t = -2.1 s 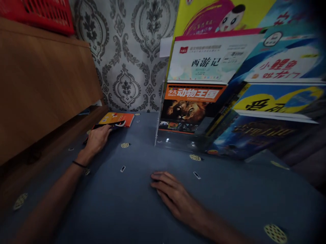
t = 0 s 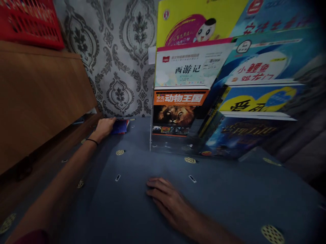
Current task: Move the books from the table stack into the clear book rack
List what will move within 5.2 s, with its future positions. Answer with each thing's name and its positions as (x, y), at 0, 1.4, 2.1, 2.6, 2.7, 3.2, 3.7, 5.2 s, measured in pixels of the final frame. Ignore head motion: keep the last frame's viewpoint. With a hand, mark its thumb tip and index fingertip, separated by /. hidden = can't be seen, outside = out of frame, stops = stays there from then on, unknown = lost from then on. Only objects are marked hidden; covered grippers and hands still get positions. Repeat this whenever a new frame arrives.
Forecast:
red and black Great Wall book: (108, 123) (133, 184) (154, 206) (147, 208) (147, 208) (147, 208) (149, 201) (142, 235)
left hand: (112, 122)/(116, 121) (118, 169)/(121, 162) (125, 186)/(132, 180) (126, 191)/(131, 180) (126, 190)/(130, 180) (139, 186)/(142, 179) (145, 185)/(151, 176) (117, 214)/(126, 202)
right hand: (154, 197)/(144, 195) (151, 199)/(143, 190) (127, 203)/(124, 184) (157, 200)/(154, 178) (162, 196)/(159, 176) (163, 195)/(160, 176) (164, 197)/(161, 178) (162, 241)/(164, 216)

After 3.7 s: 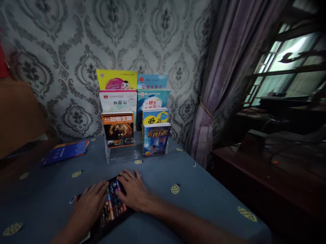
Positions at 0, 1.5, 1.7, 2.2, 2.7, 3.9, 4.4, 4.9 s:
red and black Great Wall book: (106, 205) outside outside outside outside outside (77, 231) (91, 226)
left hand: (103, 194)/(109, 184) (72, 227)/(82, 214) (67, 232)/(78, 220) outside outside outside outside (68, 234)/outside
right hand: (116, 193)/(115, 180) (112, 224)/(116, 207) (115, 223)/(115, 211) outside outside (130, 231)/(124, 212) (112, 202)/(109, 193) unknown

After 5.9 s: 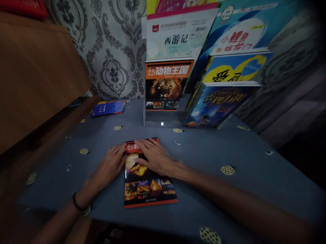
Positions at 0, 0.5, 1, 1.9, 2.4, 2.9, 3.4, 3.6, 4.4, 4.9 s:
left hand: (126, 155)/(129, 150) (129, 153)/(130, 150) (156, 152)/(161, 146) (157, 195)/(177, 199) (128, 148)/(136, 146) (119, 146)/(129, 144) (120, 146)/(129, 145) (121, 146)/(129, 145) (127, 152)/(131, 146) (136, 153)/(134, 144)
right hand: (134, 160)/(132, 143) (159, 149)/(153, 140) (163, 143)/(155, 136) (161, 146)/(155, 138) (156, 150)/(149, 147) (128, 165)/(120, 162) (136, 232)/(121, 225) (148, 235)/(130, 224) (162, 183)/(153, 168) (158, 180)/(149, 161)

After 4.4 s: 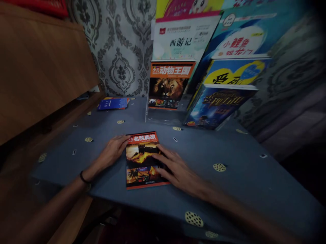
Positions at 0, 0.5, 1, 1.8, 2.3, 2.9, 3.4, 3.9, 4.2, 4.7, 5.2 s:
red and black Great Wall book: (146, 159) (146, 160) (150, 130) (151, 112) (157, 92) (172, 79) (168, 87) (165, 91) (166, 93) (165, 103) (165, 104)
left hand: (128, 142)/(132, 138) (136, 143)/(135, 136) (136, 117)/(138, 113) (138, 114)/(140, 113) (140, 98)/(144, 94) (153, 89)/(157, 83) unknown
right hand: (157, 171)/(150, 158) (153, 168)/(147, 151) (164, 132)/(158, 125) (168, 118)/(165, 119) (176, 90)/(172, 95) (193, 75)/(188, 84) (185, 88)/(183, 93) (181, 93)/(178, 96) (182, 95)/(178, 97) (182, 99)/(180, 98) (181, 102)/(182, 100)

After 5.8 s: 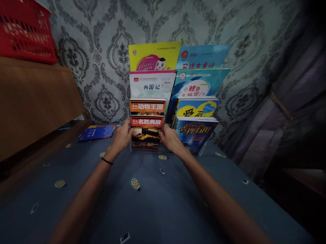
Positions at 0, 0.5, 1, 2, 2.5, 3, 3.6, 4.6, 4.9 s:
thin blue booklet: (96, 134) (96, 134) (96, 134) (97, 133) (99, 132) (97, 135) (105, 167) (110, 182) (111, 185)
left hand: (131, 129)/(132, 127) (132, 130)/(132, 126) (131, 129)/(131, 125) (110, 137)/(106, 134) (109, 136)/(107, 135) (107, 137)/(107, 139) (116, 181)/(118, 180) (86, 173)/(94, 169) (86, 202)/(91, 193)
right hand: (160, 132)/(160, 130) (160, 133)/(159, 131) (160, 131)/(161, 130) (109, 196)/(112, 204) unknown

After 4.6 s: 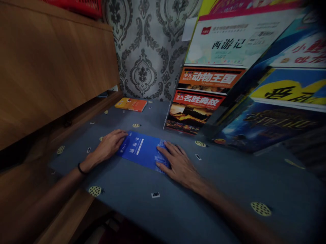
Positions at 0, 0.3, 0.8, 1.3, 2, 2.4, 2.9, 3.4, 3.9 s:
left hand: (125, 137)/(130, 136) (125, 159)/(127, 154) (122, 165)/(127, 157) (125, 133)/(133, 132) (128, 138)/(133, 136) (130, 139)/(133, 137) (129, 139)/(133, 137) (160, 149)/(172, 153) (151, 173)/(169, 184)
right hand: (157, 162)/(157, 148) (157, 180)/(157, 167) (132, 142)/(126, 136) (133, 144)/(123, 140) (122, 163)/(113, 160) (129, 150)/(133, 138) (170, 155)/(164, 144) (175, 154)/(167, 139) (175, 155)/(166, 142)

